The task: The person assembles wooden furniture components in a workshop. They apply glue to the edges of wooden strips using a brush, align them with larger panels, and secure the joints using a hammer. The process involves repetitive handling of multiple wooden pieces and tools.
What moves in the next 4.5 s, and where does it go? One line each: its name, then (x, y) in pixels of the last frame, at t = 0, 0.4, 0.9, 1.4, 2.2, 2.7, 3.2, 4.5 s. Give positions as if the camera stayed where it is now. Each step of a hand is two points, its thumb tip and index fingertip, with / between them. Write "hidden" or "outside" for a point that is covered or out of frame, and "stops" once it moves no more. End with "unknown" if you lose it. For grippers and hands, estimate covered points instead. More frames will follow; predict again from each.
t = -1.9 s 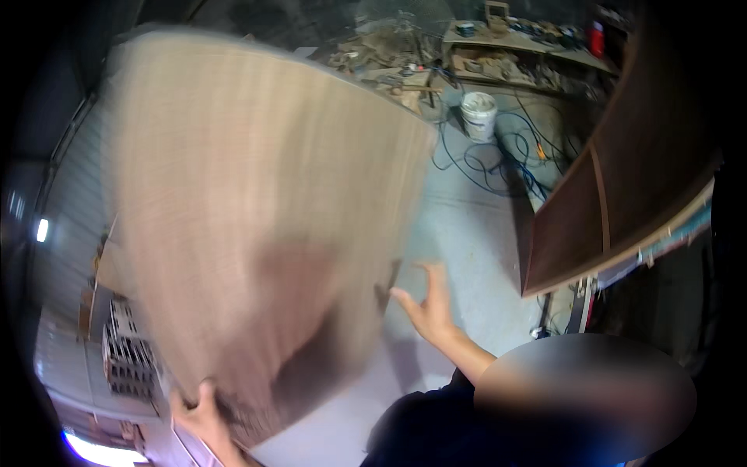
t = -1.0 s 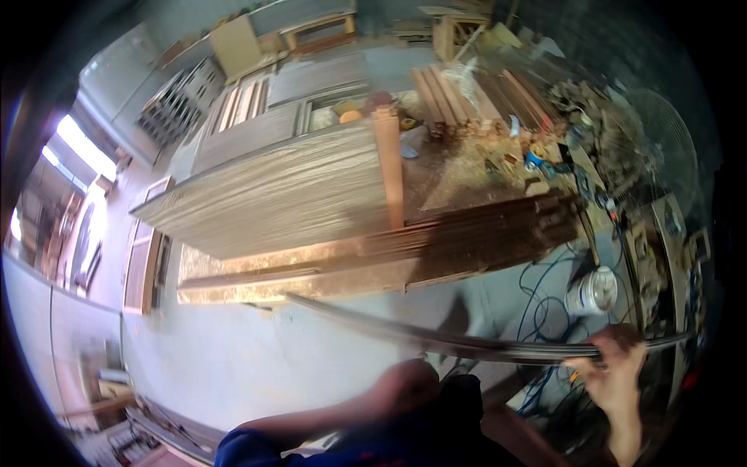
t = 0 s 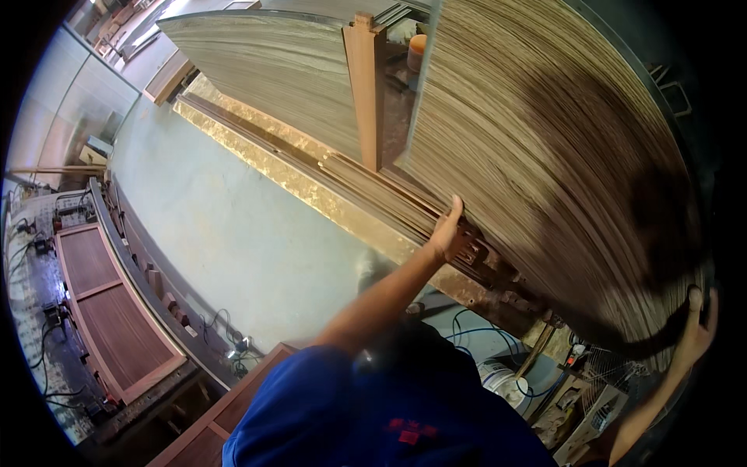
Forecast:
large wood-grain panel: (554, 175) (532, 156) (530, 156) (512, 179) (534, 208) (513, 201) (552, 224) (516, 223)
wooden-handled mallet: (544, 333) (544, 333) (544, 333) (544, 333) (544, 333) (544, 333) (544, 333) (478, 271)
left hand: (451, 195)/(466, 204) (427, 178)/(441, 186) (425, 173)/(435, 184) (398, 169)/(394, 181) (402, 128)/(374, 108) (558, 166)/(524, 117) (527, 124)/(497, 53) (579, 190)/(583, 141)

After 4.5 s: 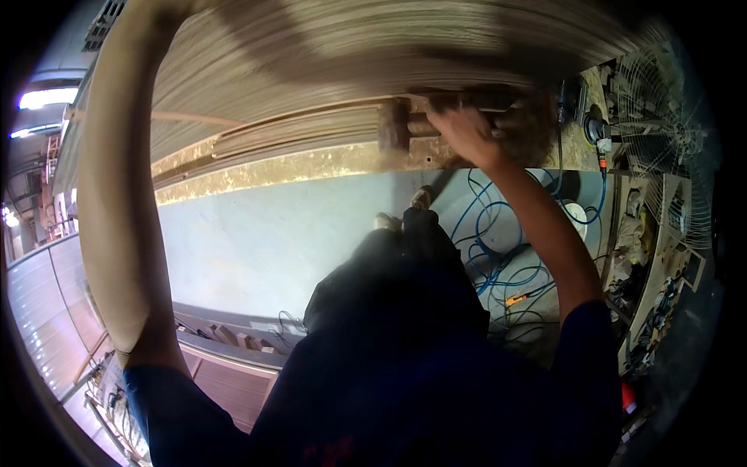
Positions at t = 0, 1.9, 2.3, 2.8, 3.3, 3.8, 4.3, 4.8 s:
large wood-grain panel: (362, 53) (433, 22) (492, 25) (552, 32) stops
wooden-handled mallet: (406, 126) hidden (606, 120) (534, 117) (539, 119) (544, 122) stops
blue glue cup: hidden hidden hidden hidden hidden (476, 26) (463, 21) (536, 22)
red-handled glue brush: hidden hidden hidden hidden hidden (478, 4) outside (560, 15)
left hand: outside outside outside (320, 162)/(308, 145) (356, 196)/(351, 192) (337, 252)/(333, 253) (391, 230)/(381, 231) (421, 183)/(413, 178)

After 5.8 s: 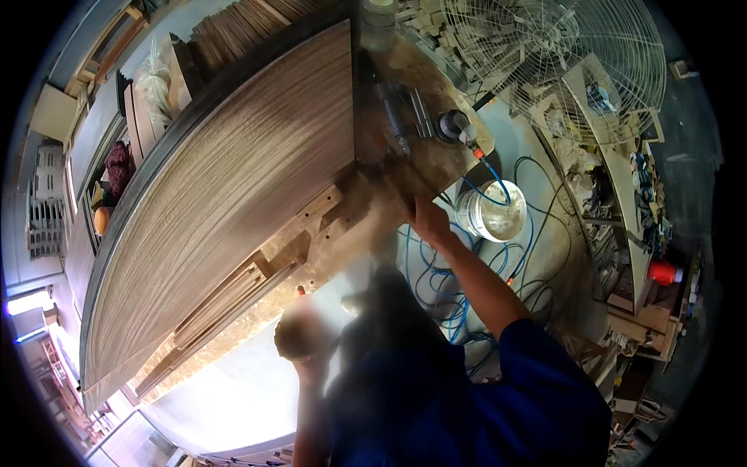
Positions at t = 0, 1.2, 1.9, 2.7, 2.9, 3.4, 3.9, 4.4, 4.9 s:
blue glue cup: (303, 333) (265, 350) (256, 353) (281, 357) (281, 358) (279, 356) (282, 352) (281, 340) (263, 332)
red-handled glue brush: (301, 294) (248, 366) (256, 324) (262, 268) (267, 258) (282, 249) (303, 235) (261, 338) (280, 286)
left hand: (330, 329)/(314, 316) (282, 352)/(257, 340) (270, 357)/(251, 348) (295, 358)/(280, 348) (295, 359)/(280, 349) (293, 355)/(280, 345) (298, 352)/(284, 342) (296, 339)/(271, 332) (279, 333)/(259, 326)
right hand: (407, 211)/(416, 198) (246, 365)/(239, 363) (242, 329)/(247, 324) (256, 272)/(261, 269) (260, 264)/(267, 260) (276, 247)/(283, 246) (298, 227)/(308, 223) (262, 341)/(261, 337) (275, 280)/(276, 277)

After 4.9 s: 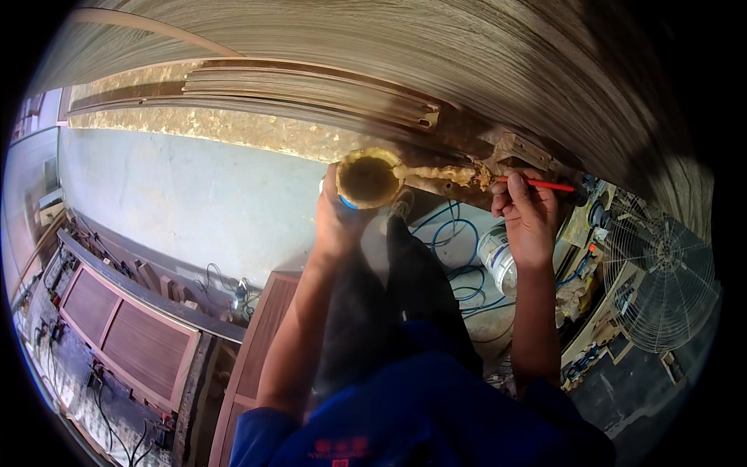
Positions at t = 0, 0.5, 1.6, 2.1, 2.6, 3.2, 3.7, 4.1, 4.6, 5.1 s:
blue glue cup: (369, 180) (372, 166) (347, 209) (357, 211) (365, 213) (365, 215) (367, 217) (379, 221) (522, 276) (632, 175)
red-handled glue brush: (488, 177) (498, 193) (473, 119) (490, 139) (494, 152) (501, 148) (492, 153) (529, 192) (562, 269) (648, 163)
left hand: (383, 199)/(363, 165) (398, 192)/(386, 161) (361, 227)/(357, 206) (372, 234)/(365, 206) (378, 234)/(373, 207) (379, 238)/(374, 207) (380, 234)/(376, 206) (386, 235)/(379, 208) (494, 289)/(519, 244) (501, 259)/(511, 226)
right hand: (518, 179)/(511, 173) (532, 191)/(525, 184) (472, 116)/(472, 121) (501, 136)/(499, 142) (502, 153)/(499, 156) (510, 147)/(508, 150) (502, 153)/(501, 155) (536, 194)/(533, 188) (481, 287)/(519, 252) (622, 170)/(632, 170)

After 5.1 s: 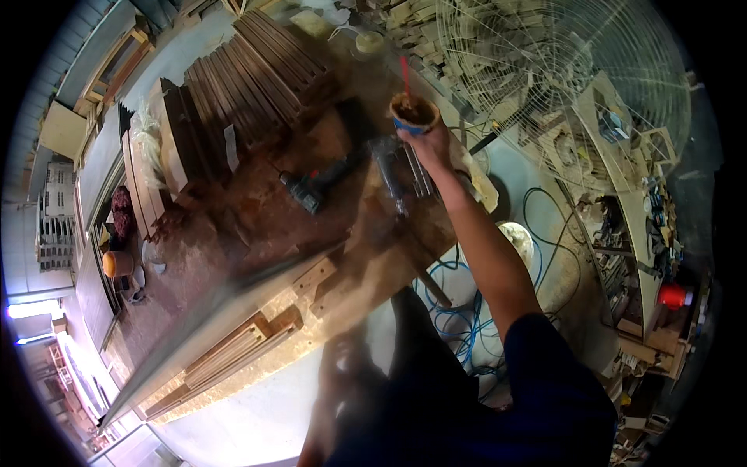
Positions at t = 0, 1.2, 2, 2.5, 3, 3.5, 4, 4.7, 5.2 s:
wooden-handled mallet: (409, 251) (409, 251) (409, 251) (409, 251) (409, 251) (409, 251) (409, 251) (409, 251) (387, 229)
blue glue cup: (414, 116) hidden hidden hidden (386, 106) (386, 106) (386, 106) (386, 106) hidden
red-handled glue brush: (405, 82) hidden hidden hidden (372, 80) (372, 80) (372, 80) hidden hidden
short grooved wooden rail: (230, 354) (230, 354) (265, 374) (366, 200) (321, 147) (314, 168) (322, 174) (318, 185) hidden
left hand: (364, 358)/(346, 334) (277, 358)/(274, 352) (236, 376)/(237, 362) (408, 335)/(394, 299) (231, 249)/(195, 197) (203, 253)/(202, 194) (229, 236)/(198, 199) (240, 204)/(206, 213) (159, 272)/(171, 272)
right hand: (401, 132)/(413, 108) (298, 328)/(296, 315) (334, 369)/(318, 361) (416, 363)/(385, 298) (316, 205)/(305, 170) (321, 221)/(313, 195) (324, 233)/(313, 199) (341, 225)/(335, 209) (400, 253)/(409, 244)

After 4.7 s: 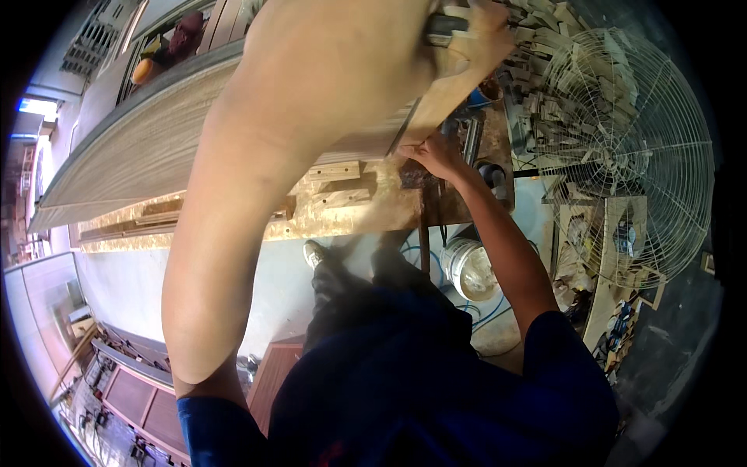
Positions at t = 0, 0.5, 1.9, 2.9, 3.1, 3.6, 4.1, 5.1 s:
wooden-handled mallet: (420, 184) (421, 183) (441, 163) (344, 258) (278, 252) (96, 301) (77, 285) (75, 270)
short grooved wooden rail: (446, 93) hidden hidden hidden (417, 118) stops
short grooved wooden rail: (169, 218) (169, 218) (169, 218) (176, 219) (164, 220) (85, 333) (68, 307) (31, 239)
left hand: (459, 46)/(421, 30) (440, 13)/(417, 24) (450, 38)/(443, 12) (193, 213)/(197, 202) (190, 210)/(190, 208) (108, 324)/(107, 320) (73, 328)/(75, 332) (43, 230)/(41, 220)
right hand: (399, 149)/(401, 135) (415, 210)/(426, 208) (429, 178)/(438, 172) (369, 290)/(372, 277) (309, 278)/(315, 262) (115, 312)/(111, 294) (86, 294)/(85, 286) (78, 280)/(80, 276)

